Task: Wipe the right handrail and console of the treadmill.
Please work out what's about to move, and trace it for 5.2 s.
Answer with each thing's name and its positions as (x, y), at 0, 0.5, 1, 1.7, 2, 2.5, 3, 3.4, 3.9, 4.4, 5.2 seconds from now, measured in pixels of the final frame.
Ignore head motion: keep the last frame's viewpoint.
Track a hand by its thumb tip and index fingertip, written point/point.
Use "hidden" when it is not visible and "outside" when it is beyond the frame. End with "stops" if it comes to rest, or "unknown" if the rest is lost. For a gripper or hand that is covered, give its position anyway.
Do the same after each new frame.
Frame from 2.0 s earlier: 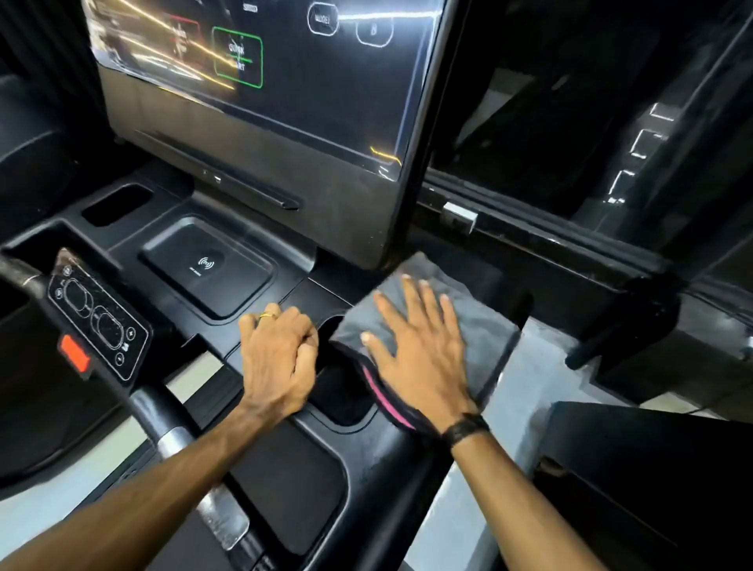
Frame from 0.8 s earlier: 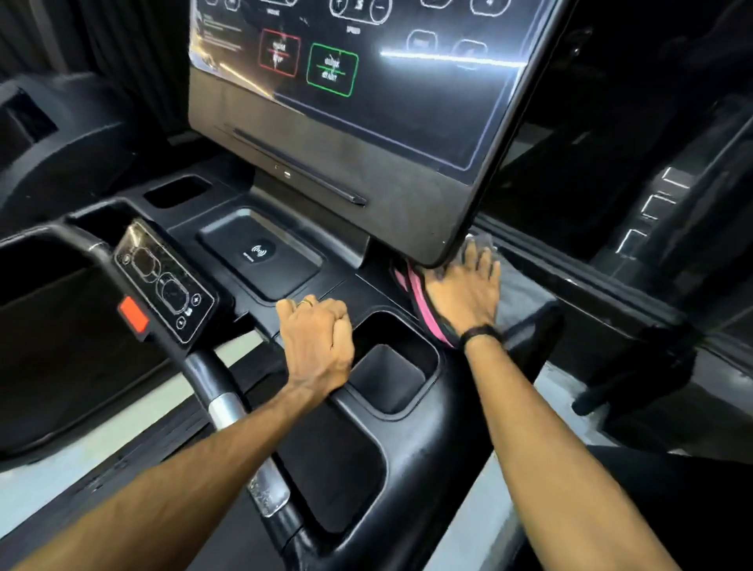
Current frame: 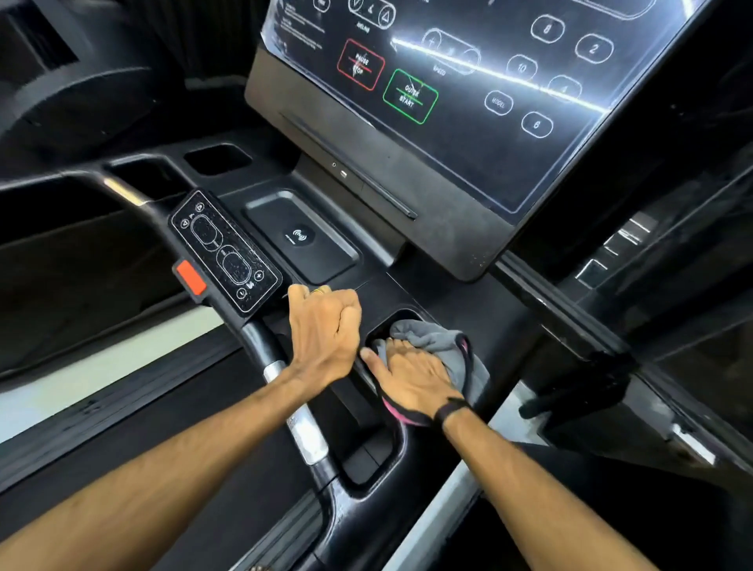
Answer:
gray and pink cleaning cloth: (431, 363) (422, 381) (439, 374) (376, 367) (380, 409) (357, 482) (347, 497) (344, 478) (338, 481) (288, 378) (329, 484)
left hand: (343, 309)/(346, 328) (335, 328)/(338, 348) (295, 345)/(314, 362) (236, 364)/(255, 352) (223, 386)/(248, 371) (150, 520)/(166, 523) (171, 485)/(192, 462) (207, 428)/(219, 414) (210, 427)/(213, 424) (197, 326)/(198, 324) (184, 306)/(182, 305)
right hand: (370, 349)/(384, 349) (358, 341)/(382, 368) (474, 329)/(445, 340) (363, 393)/(340, 346) (373, 393)/(387, 338) (296, 487)/(337, 441) (310, 478)/(332, 451) (294, 463)/(329, 440) (290, 451)/(332, 434) (254, 363)/(277, 343) (303, 463)/(325, 441)

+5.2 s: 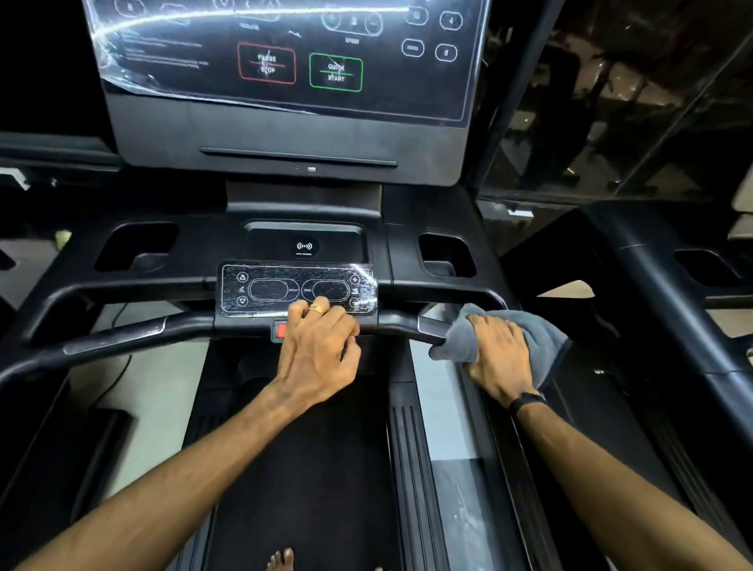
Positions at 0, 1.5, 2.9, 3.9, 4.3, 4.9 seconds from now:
gray and pink cleaning cloth: (501, 344) (408, 306) (318, 301) (265, 293) (263, 308) (288, 304)
left hand: (347, 337)/(347, 336) (308, 333)/(310, 335) (204, 282)/(195, 264) (149, 292)/(136, 269) (162, 296)/(161, 277) (249, 285)/(240, 272)
right hand: (475, 354)/(471, 334) (363, 322)/(385, 269) (293, 337)/(278, 276) (203, 304)/(224, 241) (217, 339)/(219, 281) (304, 279)/(290, 257)

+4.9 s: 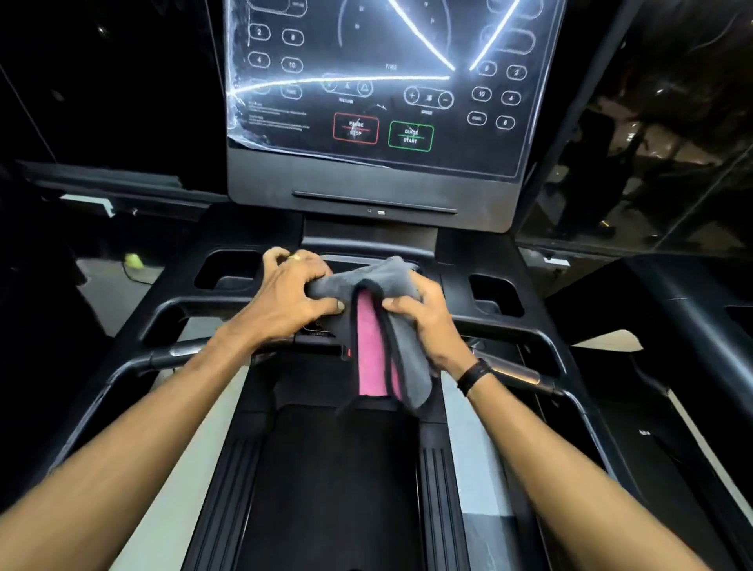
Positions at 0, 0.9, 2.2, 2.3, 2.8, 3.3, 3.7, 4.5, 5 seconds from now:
gray and pink cleaning cloth: (374, 324) (391, 310) (436, 334) (440, 333) (348, 320) (277, 341) (268, 344) (258, 341) (211, 344)
left hand: (346, 304)/(333, 294) (303, 269)/(282, 257) (289, 276)/(278, 270) (285, 279)/(275, 275) (223, 324)/(219, 313) (152, 341)/(158, 332) (130, 348)/(136, 354) (143, 343)/(122, 333) (127, 395)/(30, 369)
right hand: (391, 303)/(378, 284) (376, 278)/(403, 246) (427, 309)/(432, 279) (433, 309)/(439, 278) (312, 305)/(321, 271) (233, 377)/(246, 308) (245, 368)/(251, 338) (248, 361)/(237, 334) (185, 369)/(181, 343)

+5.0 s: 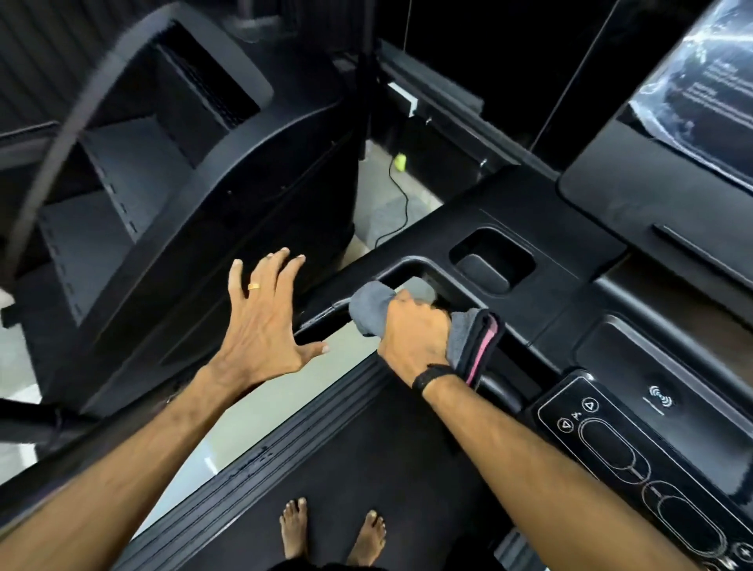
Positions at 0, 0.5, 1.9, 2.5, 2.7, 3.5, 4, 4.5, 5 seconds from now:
gray and pink cleaning cloth: (424, 330) (407, 315) (674, 487) outside outside (586, 319) outside outside (652, 350)
left hand: (338, 340)/(295, 262) (368, 320)/(330, 232) (536, 375)/(548, 289) (703, 358)/(690, 314) (661, 341)/(642, 306) (572, 288)/(550, 260) (631, 302)/(610, 274) (594, 297)/(567, 274) (605, 298)/(572, 269)
right hand: (388, 336)/(401, 309) (362, 317)/(381, 303) (652, 479)/(703, 417) outside (720, 523)/(737, 441) (530, 322)/(549, 270) (736, 488)/(750, 422) (706, 421)/(746, 373) (601, 342)/(615, 285)

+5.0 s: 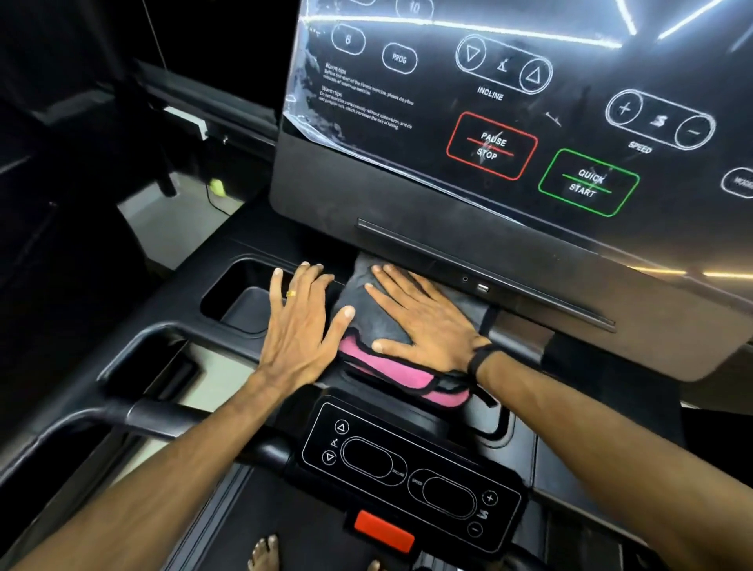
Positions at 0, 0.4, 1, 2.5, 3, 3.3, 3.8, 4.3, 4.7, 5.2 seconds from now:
gray and pink cleaning cloth: (412, 330) (413, 339) (507, 408) (324, 342) (238, 341) (231, 332) (220, 329) (244, 286) (243, 288) (224, 281)
left hand: (347, 303)/(326, 279) (346, 311)/(330, 286) (357, 324)/(338, 293) (215, 257)/(218, 238) (99, 288)/(82, 265) (127, 259)/(106, 238) (142, 234)/(136, 211) (120, 213)/(126, 199) (114, 215)/(136, 207) (95, 219)/(123, 211)
right hand: (369, 341)/(369, 280) (378, 361)/(376, 303) (463, 430)/(463, 362) (279, 384)/(266, 316) (178, 345)/(189, 285) (163, 332)/(200, 270) (166, 307)/(210, 284) (173, 293)/(234, 268) (160, 300)/(229, 331) (168, 274)/(217, 297)

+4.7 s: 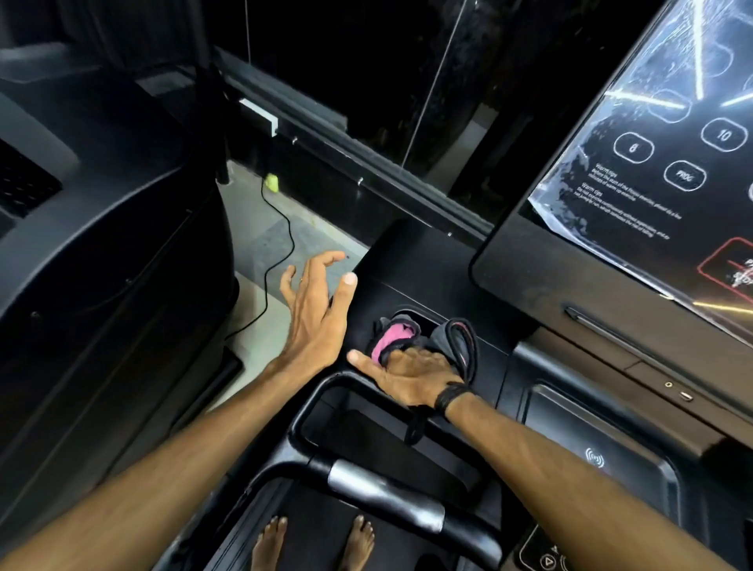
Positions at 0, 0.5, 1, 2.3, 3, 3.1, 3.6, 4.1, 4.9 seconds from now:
gray and pink cleaning cloth: (424, 351) (424, 349) (469, 356) (389, 280) (329, 312) (316, 345) (342, 312) (355, 312) (276, 452)
left hand: (344, 275)/(342, 259) (334, 280)/(334, 264) (369, 278)/(373, 267) (356, 281)/(335, 256) (262, 291)/(266, 292) (256, 286)/(261, 285) (259, 291)/(267, 285) (208, 311)/(225, 318) (112, 397)/(144, 392)
right hand: (352, 355)/(394, 387) (372, 334)/(409, 361) (431, 328)/(459, 295) (343, 275)/(355, 256) (275, 331)/(310, 325) (262, 358)/(288, 350) (269, 328)/(317, 323) (300, 311)/(328, 301) (205, 458)/(227, 420)

